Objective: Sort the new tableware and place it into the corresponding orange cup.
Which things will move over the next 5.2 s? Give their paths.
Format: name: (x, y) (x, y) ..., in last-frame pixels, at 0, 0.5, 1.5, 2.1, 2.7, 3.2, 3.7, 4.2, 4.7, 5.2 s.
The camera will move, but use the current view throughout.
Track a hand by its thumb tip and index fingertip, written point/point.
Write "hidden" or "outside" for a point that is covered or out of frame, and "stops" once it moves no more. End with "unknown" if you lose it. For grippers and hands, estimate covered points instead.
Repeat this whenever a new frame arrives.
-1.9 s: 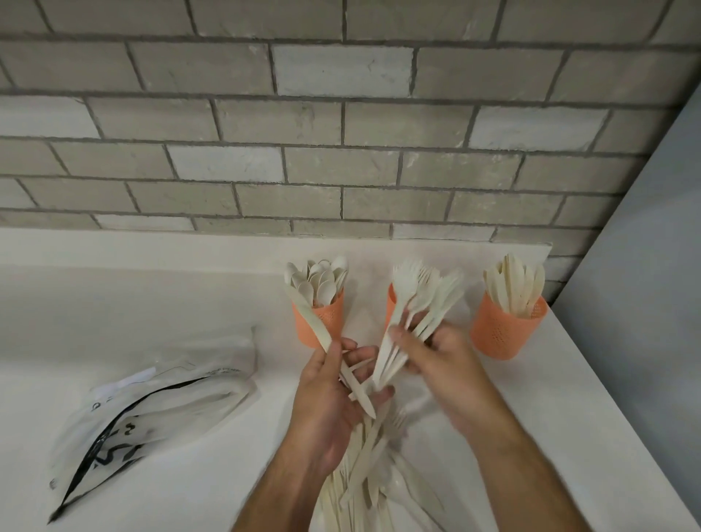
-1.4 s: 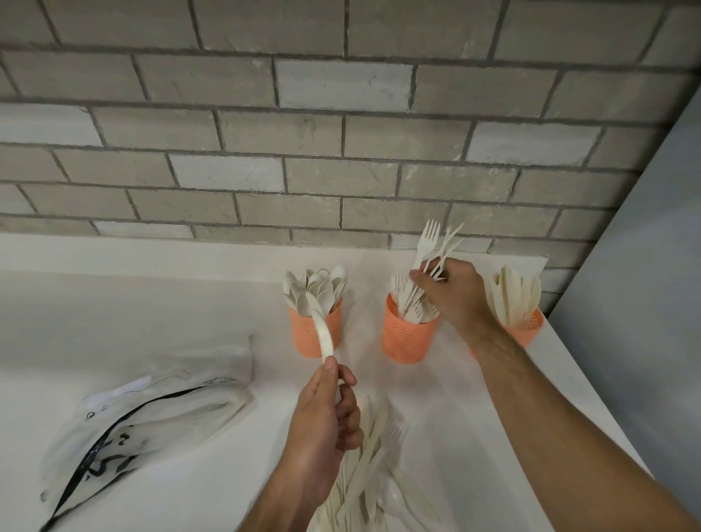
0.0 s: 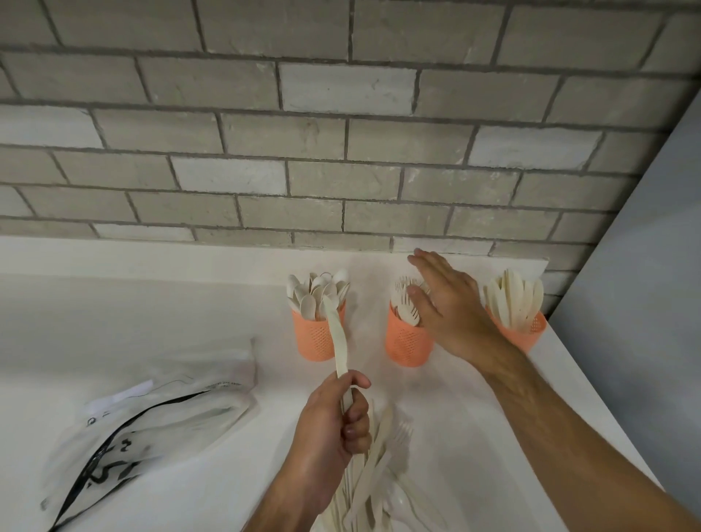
cream plastic knife: (341, 356) (422, 351) hidden hidden hidden hidden hidden hidden hidden hidden
white plastic spoon: hidden hidden outside outside (434, 519) (403, 435) (408, 422) (406, 436) (403, 451) (399, 468)
bunch of cream plastic knives: hidden hidden hidden hidden hidden (374, 436) (395, 433) (415, 447) (420, 437) (389, 490)
left hand: (357, 383)/(367, 388) (416, 354)/(422, 414) (285, 415)/(306, 397) (320, 487)/(316, 491) (325, 482)/(316, 500) (317, 485)/(314, 505) stops
right hand: (413, 284)/(411, 256) (422, 374)/(416, 364) (542, 324)/(530, 317) (412, 512)/(418, 486) (416, 516)/(425, 506) (365, 446)/(403, 469) (399, 455)/(411, 445) (426, 463)/(428, 463) (419, 457)/(428, 455) (396, 507)/(414, 512)

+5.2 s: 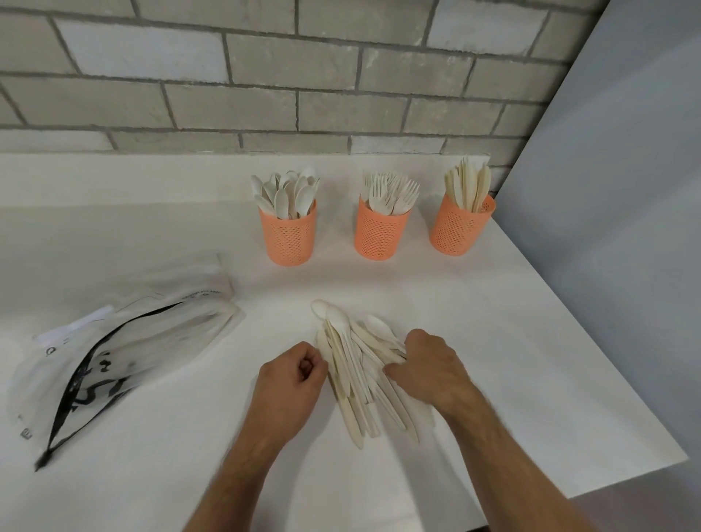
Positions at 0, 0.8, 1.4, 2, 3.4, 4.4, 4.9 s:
white plastic spoon: (388, 336) (394, 272) (399, 270) (298, 177) hidden hidden hidden
white plastic fork: hidden (382, 274) (389, 284) (314, 279) hidden hidden hidden
bunch of cream plastic knives: (383, 351) (375, 286) (367, 287) (293, 290) (347, 250) (503, 152) (478, 187)
left hand: (321, 358)/(322, 373) (400, 282)/(415, 280) (391, 278)/(401, 273) (318, 284)/(325, 276) (368, 253)/(377, 270) (410, 269)/(406, 253) (277, 307)/(302, 288)
right hand: (390, 362)/(407, 360) (388, 302)/(379, 307) (399, 277)/(393, 271) (303, 187)/(304, 185) (412, 182)/(419, 168) (483, 163)/(481, 162) (484, 179)/(495, 171)

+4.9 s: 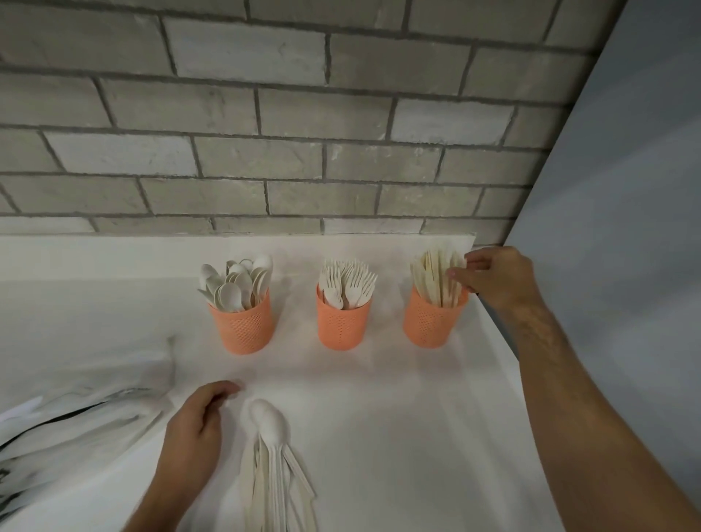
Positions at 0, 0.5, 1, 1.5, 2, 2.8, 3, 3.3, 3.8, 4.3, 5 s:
bunch of mixed plastic cutlery: (274, 472) (274, 472) (274, 472) (274, 521) (258, 522) (267, 467) (256, 450) (251, 447) (285, 443) (292, 410) (329, 415)
cream plastic knife: hidden hidden hidden hidden hidden hidden hidden (270, 421) (318, 417) (460, 239) hidden
white plastic spoon: hidden hidden hidden hidden hidden hidden hidden hidden (287, 394) (312, 379) (352, 361)
left hand: (208, 409)/(238, 388) (217, 429)/(232, 408) (266, 518)/(233, 526) (253, 521)/outside (228, 521)/(250, 531) (255, 499)/(269, 521) (278, 453)/(300, 461) (281, 435)/(305, 437) (307, 428)/(326, 423) (309, 409)/(322, 403) (353, 390)/(368, 399)
right hand: (448, 273)/(463, 262) (400, 371)/(394, 366) (296, 461)/(298, 454) (326, 497)/(338, 494) outside (278, 489)/(291, 496) (255, 484)/(246, 478) (257, 486)/(264, 465) (307, 446)/(323, 440) (436, 263)/(442, 255) (340, 368)/(341, 379)

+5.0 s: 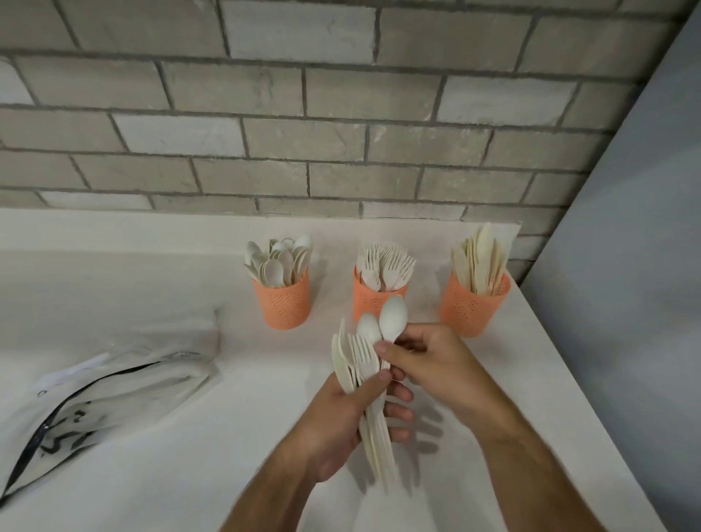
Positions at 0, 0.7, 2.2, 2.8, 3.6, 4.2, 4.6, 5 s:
bunch of mixed plastic cutlery: (365, 389) (251, 386) (237, 374) (242, 371) (296, 375) (261, 369) (259, 383) (275, 374)
white plastic spoon: (389, 340) (310, 222) hidden hidden hidden hidden hidden hidden
white plastic spoon: (369, 332) (274, 331) (276, 256) hidden hidden hidden hidden hidden
white plastic fork: (368, 373) (248, 370) (244, 350) (426, 230) hidden hidden hidden hidden
white plastic spoon: hidden (243, 339) hidden (254, 344) (306, 348) (309, 230) (288, 260) (288, 260)
white plastic fork: hidden hidden hidden hidden (285, 342) (257, 352) (249, 366) (261, 359)
left hand: (389, 368)/(404, 378) (273, 367)/(290, 363) (260, 342)/(283, 346) (276, 360)/(279, 365) (314, 349)/(340, 340) (291, 362)/(300, 363) (272, 362)/(298, 362) (283, 349)/(310, 341)
right hand: (377, 346)/(377, 357) (308, 227)/(308, 221) (254, 387)/(255, 379) (419, 236)/(413, 238) (307, 367)/(302, 359) (306, 250)/(312, 246) (287, 282)/(301, 265) (278, 377)/(273, 379)

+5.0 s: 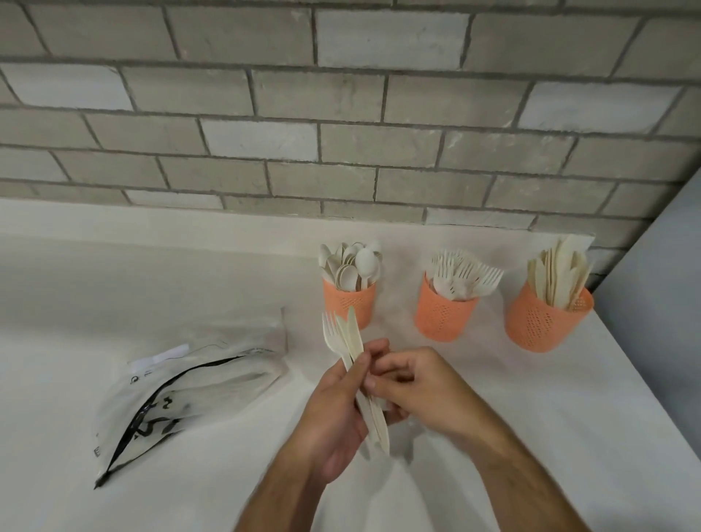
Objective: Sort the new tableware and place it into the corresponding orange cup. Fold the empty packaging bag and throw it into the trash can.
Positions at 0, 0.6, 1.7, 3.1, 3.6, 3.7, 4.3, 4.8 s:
clear plastic zipper bag: (188, 386) (188, 386) (188, 386) (188, 386) (183, 372) (181, 374) (179, 406) (287, 425)
bunch of mixed plastic cutlery: (363, 378) (627, 232) hidden hidden hidden hidden hidden hidden
white plastic fork: (346, 362) (380, 371) (508, 300) hidden hidden hidden hidden hidden
left hand: (369, 354)/(393, 348) (395, 371)/(399, 378) (442, 390)/(446, 379) (278, 412)/(296, 393) (138, 442)/(158, 403) (145, 440)/(168, 399) (166, 441)/(211, 429) (184, 439)/(264, 413)
right hand: (364, 382)/(358, 383) (611, 243)/(614, 239) (510, 307)/(517, 291) (359, 345)/(346, 344) (249, 376)/(257, 366) (245, 372)/(252, 363) (258, 351)/(271, 333) (348, 376)/(340, 369)

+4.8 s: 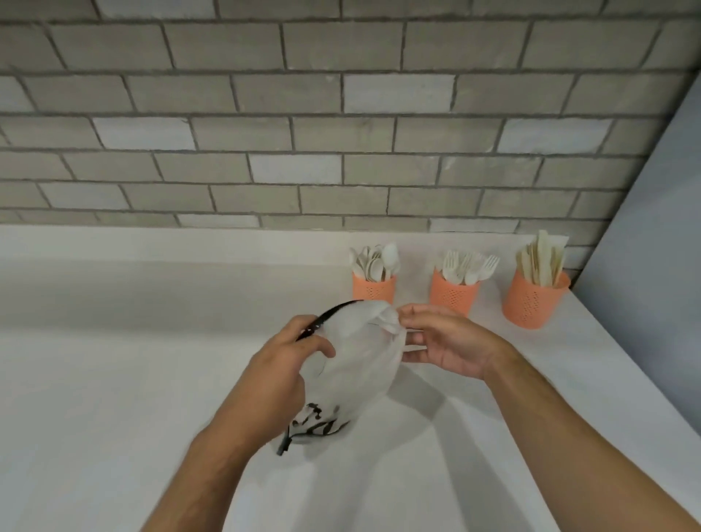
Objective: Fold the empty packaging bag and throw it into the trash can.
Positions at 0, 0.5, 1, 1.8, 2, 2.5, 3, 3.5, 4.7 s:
clear plastic zipper bag: (345, 371) (442, 343) (503, 331) (478, 309) (474, 307) (456, 315) (449, 326) (506, 341) (491, 427)
left hand: (280, 371)/(336, 351) (372, 368)/(424, 330) (477, 362)/(471, 318) (408, 306)/(404, 294) (496, 271)/(462, 218) (433, 206)/(429, 198) (383, 207)/(388, 205) (383, 305)/(381, 289) (462, 498)/(437, 504)
right hand: (393, 325)/(385, 322) (515, 316)/(522, 315) (597, 279)/(600, 270) (565, 231)/(558, 224) (525, 200)/(517, 202) (545, 271)/(538, 261) (551, 261)/(547, 262) (566, 250)/(553, 250) (592, 446)/(622, 469)

